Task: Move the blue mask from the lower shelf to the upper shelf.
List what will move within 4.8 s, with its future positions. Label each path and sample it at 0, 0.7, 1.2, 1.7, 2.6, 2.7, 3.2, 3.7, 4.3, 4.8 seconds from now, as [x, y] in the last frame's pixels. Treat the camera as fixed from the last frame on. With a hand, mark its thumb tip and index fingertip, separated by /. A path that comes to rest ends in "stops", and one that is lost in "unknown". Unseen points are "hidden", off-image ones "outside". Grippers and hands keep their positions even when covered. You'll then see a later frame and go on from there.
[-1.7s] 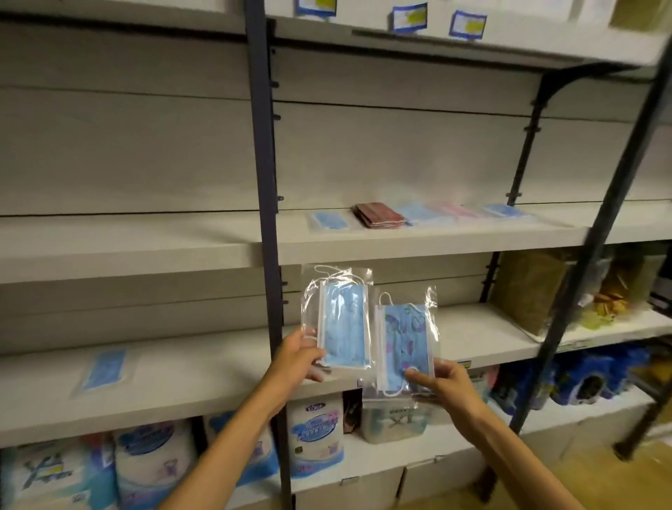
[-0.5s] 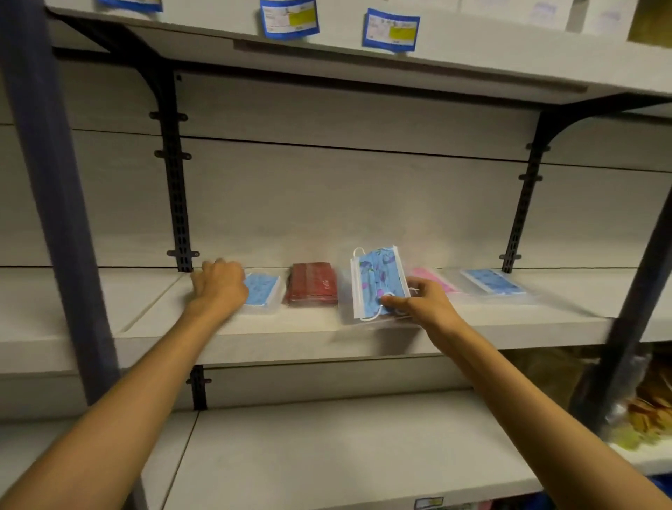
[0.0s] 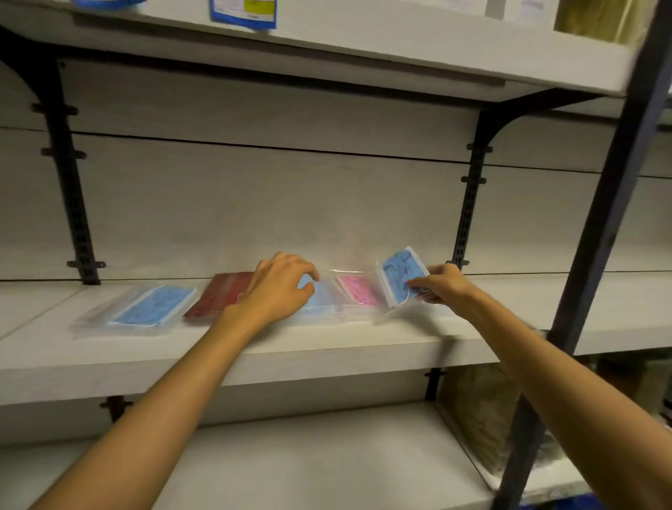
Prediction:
blue and purple patterned mask in clear wrapper: [402, 276] [431, 288] [439, 290] [439, 290] hidden hidden hidden hidden hidden hidden
left hand: [309, 282]/[317, 276] [350, 290]/[359, 287] [315, 306]/[312, 297] [106, 378]/[117, 354] outside outside outside outside outside outside
right hand: [407, 285]/[412, 284] [440, 296]/[443, 298] [377, 291]/[377, 283] [157, 375]/[166, 356] outside outside outside outside outside outside

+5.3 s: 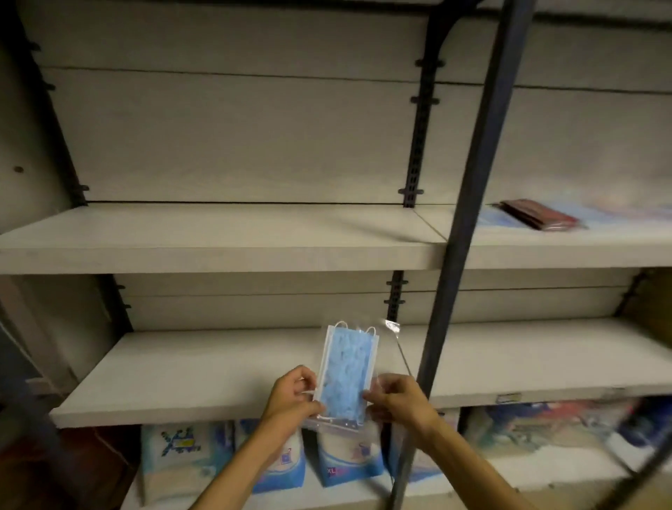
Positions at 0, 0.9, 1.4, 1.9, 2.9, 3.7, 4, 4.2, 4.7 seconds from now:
blue printed mask in clear wrapper: [348, 373] [546, 237] [509, 204] [484, 218] [480, 217] hidden hidden hidden hidden
stack of blue printed masks: [497, 218] [497, 218] [497, 218] [497, 218] [504, 212] [509, 172] stops
left hand: [323, 412]/[315, 392] [542, 275]/[555, 271] [526, 226]/[531, 220] [515, 212]/[515, 210] [503, 220]/[478, 214] [492, 197]/[485, 177] [492, 206]/[477, 181] [496, 207]/[476, 183] [488, 209]/[474, 186]
right hand: [367, 395]/[367, 394] [601, 244]/[598, 248] [546, 195]/[546, 198] [524, 209]/[526, 204] [513, 214]/[532, 215] [516, 189]/[517, 181] [515, 195]/[514, 183] [513, 196]/[513, 186] [511, 196]/[509, 187]

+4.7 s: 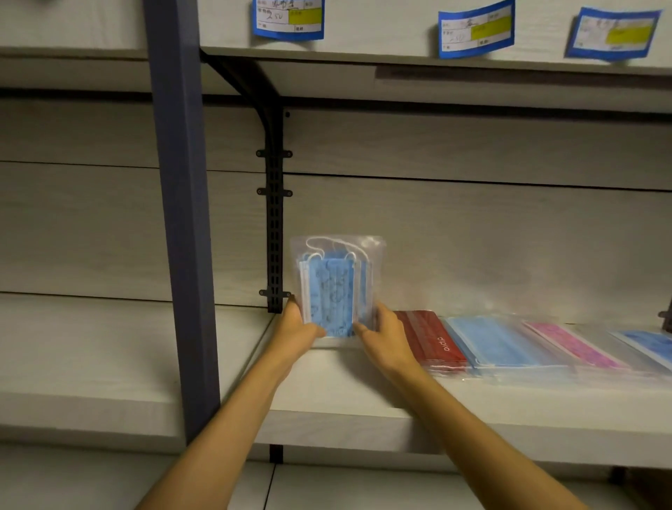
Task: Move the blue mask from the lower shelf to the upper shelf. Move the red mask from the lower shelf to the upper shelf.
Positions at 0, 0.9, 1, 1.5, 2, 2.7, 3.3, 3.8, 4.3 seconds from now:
stack of blue printed masks: [335, 291] [322, 332] [321, 331] [320, 329] [333, 338] stops
stack of red masks: [429, 340] [429, 340] [429, 340] [429, 340] [396, 346] [419, 337] [420, 307] [419, 295] [411, 293]
left hand: [325, 335]/[317, 300] [314, 340]/[292, 329] [312, 338]/[289, 324] [327, 342]/[324, 330] [355, 321]/[349, 312] [435, 351]/[420, 339] [422, 337]/[413, 307] [427, 329]/[408, 289] [415, 328]/[396, 283]
right hand: [353, 319]/[356, 305] [333, 347]/[352, 319] [333, 350]/[354, 314] [334, 349]/[336, 348] [387, 324]/[385, 319] [438, 346]/[442, 336] [433, 327]/[433, 317] [438, 315]/[432, 291] [428, 320]/[433, 284]

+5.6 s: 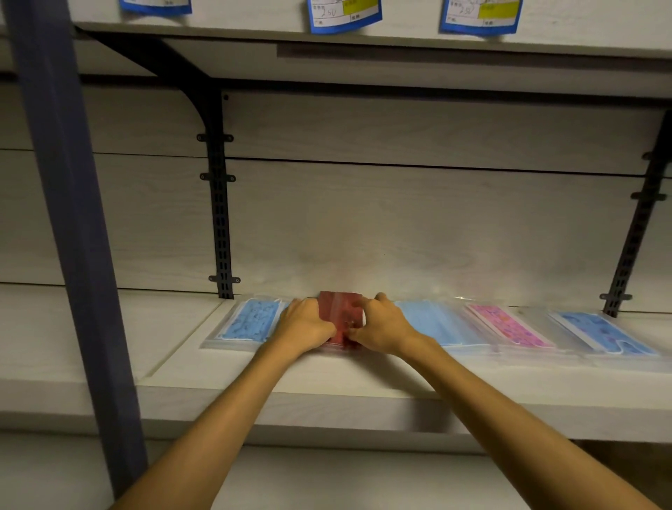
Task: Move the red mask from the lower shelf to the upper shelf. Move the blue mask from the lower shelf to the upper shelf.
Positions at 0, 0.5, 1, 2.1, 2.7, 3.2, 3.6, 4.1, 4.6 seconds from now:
stack of red masks: [340, 317] [342, 317] [325, 321] stops
stack of plain light blue masks: [434, 323] [434, 323] [434, 323] [429, 315] [433, 279] [435, 285] [425, 288] [424, 275] [425, 287]
left hand: [328, 328]/[326, 325] [332, 330]/[339, 327] [411, 320]/[402, 308] [443, 330]/[412, 317] [417, 309]/[397, 278] [434, 319]/[409, 295] [428, 318]/[407, 291] [418, 323]/[390, 296] [421, 328]/[378, 291]
right hand: [348, 327]/[347, 316] [348, 327]/[352, 335] [441, 319]/[443, 304] [444, 335]/[444, 335] [442, 299]/[453, 288] [435, 302]/[442, 293] [435, 316]/[439, 291] [430, 317]/[436, 299] [434, 326]/[443, 303]

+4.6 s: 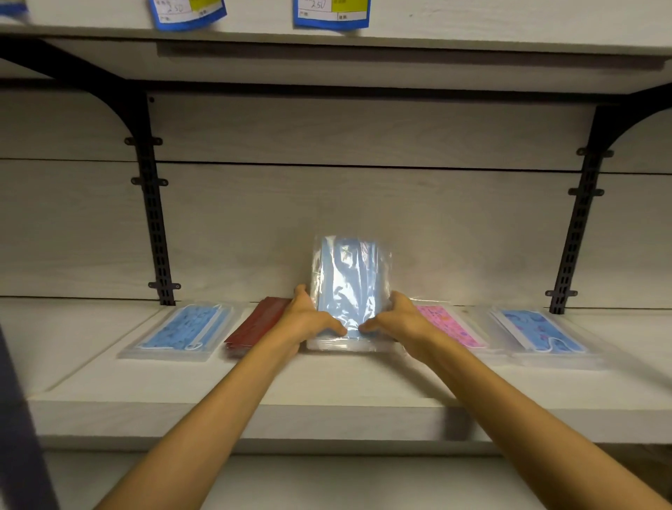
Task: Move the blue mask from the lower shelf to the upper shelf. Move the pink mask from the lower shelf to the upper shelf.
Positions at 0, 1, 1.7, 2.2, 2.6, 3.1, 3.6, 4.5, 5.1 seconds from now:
stack of plain light blue masks: [350, 289] [347, 325] [346, 331] stops
stack of pink patterned masks: [447, 326] [447, 326] [447, 326] [470, 327] [466, 324] [462, 316] [473, 287] [472, 302] [462, 293]
left hand: [347, 332]/[312, 294] [337, 344]/[347, 335] [402, 319]/[393, 309] [448, 337]/[426, 335] [447, 341]/[430, 326] [457, 341]/[423, 302] [457, 323]/[431, 291] [460, 356]/[442, 317] [452, 332]/[441, 304]
right hand: [360, 329]/[373, 306] [357, 345]/[359, 332] [429, 327]/[415, 314] [458, 342]/[449, 317] [454, 344]/[447, 324] [450, 343]/[457, 306] [467, 304]/[464, 290] [468, 331]/[463, 308] [463, 327]/[461, 302]

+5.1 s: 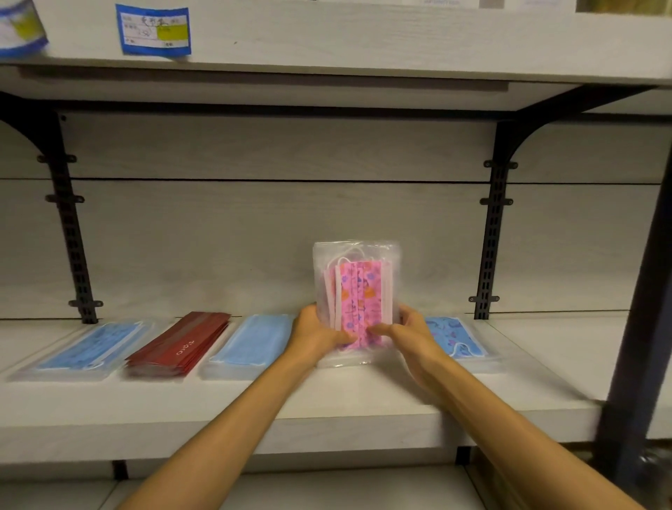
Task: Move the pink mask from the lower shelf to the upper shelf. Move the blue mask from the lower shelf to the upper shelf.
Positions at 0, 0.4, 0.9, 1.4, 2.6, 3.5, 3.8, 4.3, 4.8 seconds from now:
stack of pink patterned masks: [358, 302] [366, 295] [360, 303] [361, 319] [351, 340] stops
stack of blue and purple patterned masks: [455, 339] [455, 339] [455, 339] [455, 339] [455, 339] [447, 337] [444, 337] [438, 296] [443, 299]
left hand: [355, 341]/[346, 313] [357, 338]/[344, 307] [354, 354]/[349, 328] [353, 367]/[350, 333] [347, 353]/[345, 351] [444, 343]/[419, 337] [446, 347]/[418, 330] [440, 323]/[409, 297] [442, 335]/[424, 311]
right hand: [367, 335]/[371, 310] [369, 331]/[371, 310] [368, 350]/[365, 320] [376, 339]/[382, 327] [364, 355]/[363, 350] [465, 349]/[480, 340] [462, 347]/[474, 335] [453, 315]/[461, 294] [467, 318]/[456, 305]

